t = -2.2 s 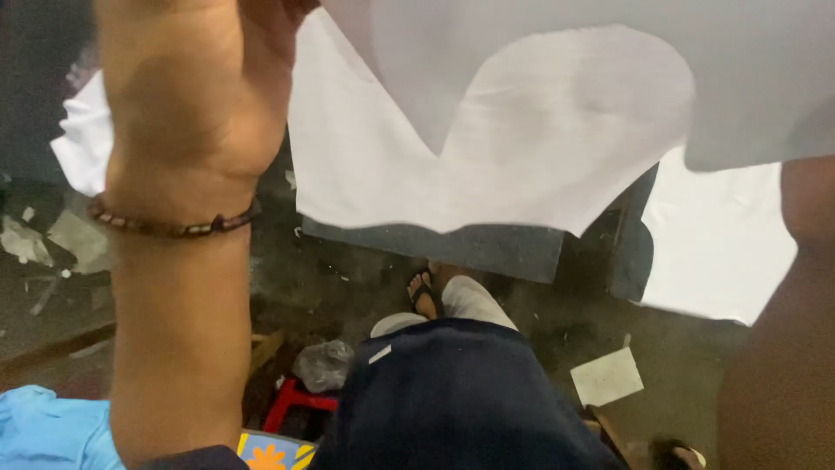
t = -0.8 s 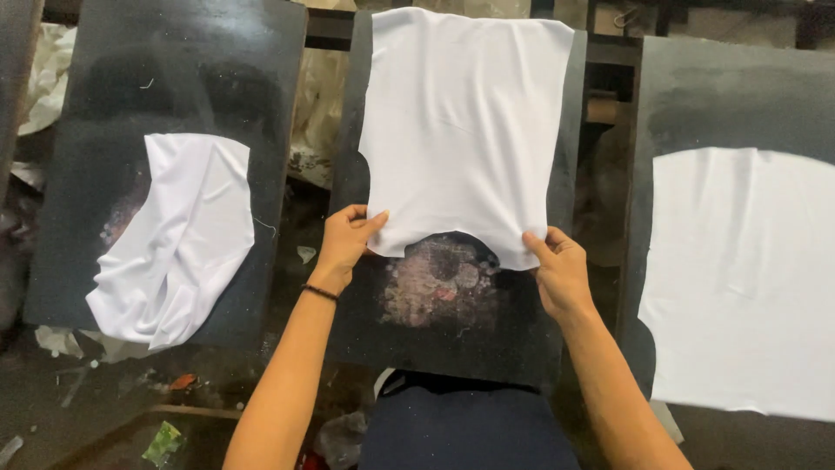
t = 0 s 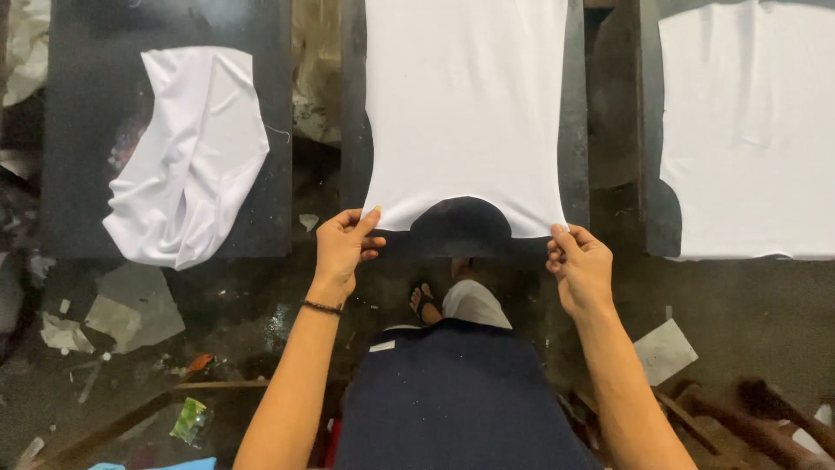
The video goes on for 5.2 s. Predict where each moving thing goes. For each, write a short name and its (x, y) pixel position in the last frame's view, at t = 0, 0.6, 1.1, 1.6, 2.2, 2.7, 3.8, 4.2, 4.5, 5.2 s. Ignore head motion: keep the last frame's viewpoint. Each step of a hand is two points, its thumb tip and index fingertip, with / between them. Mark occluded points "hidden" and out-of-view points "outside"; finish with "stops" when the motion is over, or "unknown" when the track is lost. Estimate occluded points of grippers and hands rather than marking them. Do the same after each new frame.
white fabric shirt panel: (465, 98) (469, 168) (470, 156) (468, 140) (471, 158) stops
white fabric shirt panel: (189, 157) (189, 157) (189, 157) (189, 157) (189, 157) (189, 157) (183, 182) (195, 197) (179, 207) (97, 227)
left hand: (378, 211)/(376, 216) (386, 281)/(383, 285) (362, 240)/(352, 238) (386, 174)/(377, 179) (330, 171)/(316, 172) (152, 241)/(136, 247) (144, 294)/(150, 291) (148, 289)/(164, 279) (78, 263)/(100, 247) outside
right hand: (555, 227)/(552, 229) (567, 289)/(564, 290) (571, 239)/(573, 239) (557, 188)/(566, 191) (584, 163)/(598, 157) (415, 240)/(405, 241) (176, 291)/(211, 274) (173, 285)/(177, 287) (184, 299)/(195, 296) (190, 243)/(199, 246)

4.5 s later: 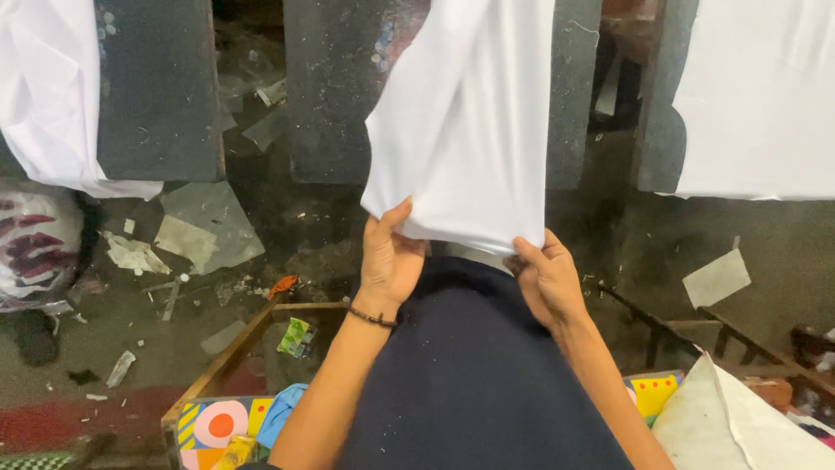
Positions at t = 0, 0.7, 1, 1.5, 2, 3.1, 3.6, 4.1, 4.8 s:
white fabric shirt panel: (470, 124) (501, 152) (528, 58) outside outside (453, 30) (452, 72) (456, 44) (451, 53)
left hand: (412, 193)/(402, 172) (346, 193)/(348, 231) outside outside outside (365, 174)/(360, 183) (354, 221)/(348, 217) (353, 89)/(332, 94) (262, 114)/(243, 115)
right hand: (511, 236)/(519, 232) (735, 182)/(729, 185) outside outside outside (546, 175)/(541, 177) (533, 218)/(539, 218) (551, 94)/(569, 97) (584, 96)/(606, 81)

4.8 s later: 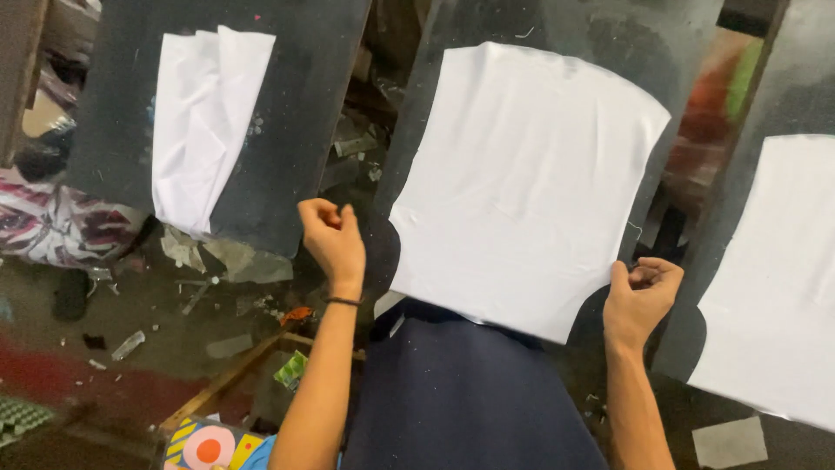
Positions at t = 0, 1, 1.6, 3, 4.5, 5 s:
white fabric shirt panel: (206, 124) (214, 137) (195, 140) (121, 215) outside outside
left hand: (347, 208)/(334, 209) (169, 236)/(182, 232) (148, 236)/(158, 230) outside/(7, 289) outside (97, 65)/(110, 74)
right hand: (623, 267)/(645, 263) (155, 230)/(186, 231) (180, 243)/(169, 236) (188, 306)/(200, 306) (257, 14)/(258, 22) (249, 117)/(265, 123)

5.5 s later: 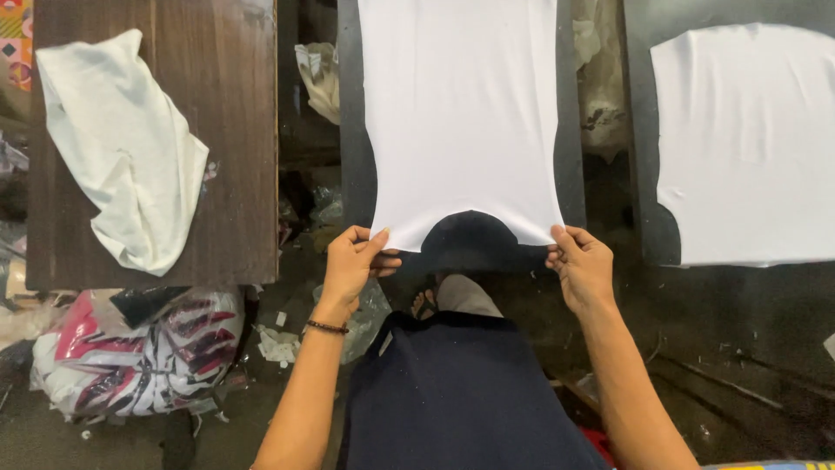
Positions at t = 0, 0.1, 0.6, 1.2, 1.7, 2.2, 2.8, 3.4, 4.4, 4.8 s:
white fabric shirt panel: (462, 111) (462, 125) (462, 182) (461, 159) (466, 148) (468, 169) stops
light grey fabric shirt panel: (124, 154) (124, 154) (124, 154) (124, 154) (124, 154) (124, 154) (124, 154) (67, 181) (107, 272) outside
left hand: (385, 231)/(380, 239) (384, 243)/(379, 251) (384, 294)/(378, 300) (369, 214)/(359, 220) (380, 179)/(367, 183) (324, 168)/(312, 174) (87, 237)/(66, 236) (21, 301)/(14, 328) outside outside
right hand: (555, 227)/(552, 231) (557, 239)/(554, 242) (560, 286)/(558, 289) (566, 209)/(576, 215) (556, 181)/(569, 182) (579, 161)/(587, 166) (299, 228)/(297, 228) (103, 336)/(126, 337) (170, 371)/(179, 377) outside/(46, 359)

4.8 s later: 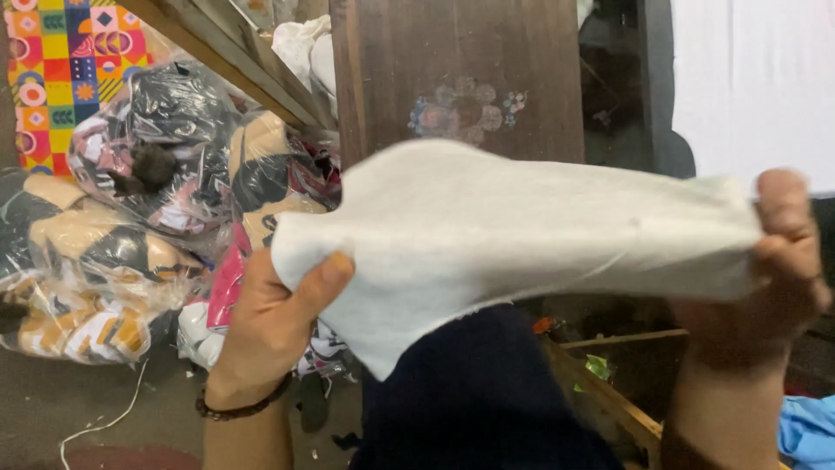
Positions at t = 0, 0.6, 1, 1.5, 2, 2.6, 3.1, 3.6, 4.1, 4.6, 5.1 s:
light grey fabric shirt panel: (502, 235) (472, 17) outside outside (464, 24) (472, 121) (468, 121) (471, 100) (466, 92) (469, 83) (469, 54)
left hand: (341, 263)/(365, 242) outside outside (385, 50)/(389, 68) (407, 133)/(404, 148) (412, 232)/(408, 242) (393, 257)/(381, 254) (396, 134)/(380, 144) (355, 133)/(330, 127) outside outside
right hand: (759, 250)/(781, 224) outside outside (560, 49)/(569, 54) (572, 146)/(578, 129) (579, 235)/(583, 223) (550, 253)/(548, 241) (556, 147)/(569, 146) (585, 134)/(606, 127) outside outside

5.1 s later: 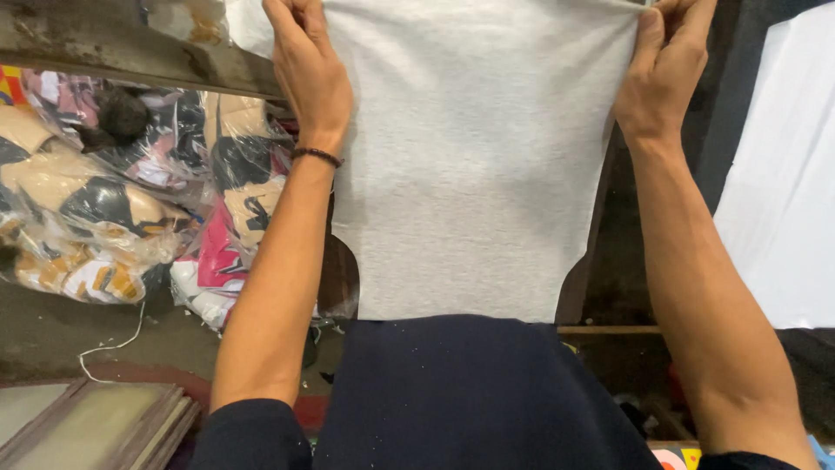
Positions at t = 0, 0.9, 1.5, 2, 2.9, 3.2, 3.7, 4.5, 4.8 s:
light grey fabric shirt panel: (470, 157) (471, 171) (457, 198) (473, 205) hidden hidden hidden hidden hidden
left hand: (307, 5)/(308, 17) (300, 118)/(297, 114) (350, 254)/(332, 244) (362, 297)/(339, 302) outside outside outside outside outside
right hand: (659, 9)/(655, 14) (658, 124)/(661, 121) (587, 233)/(596, 237) (606, 319)/(613, 312) outside outside outside outside outside

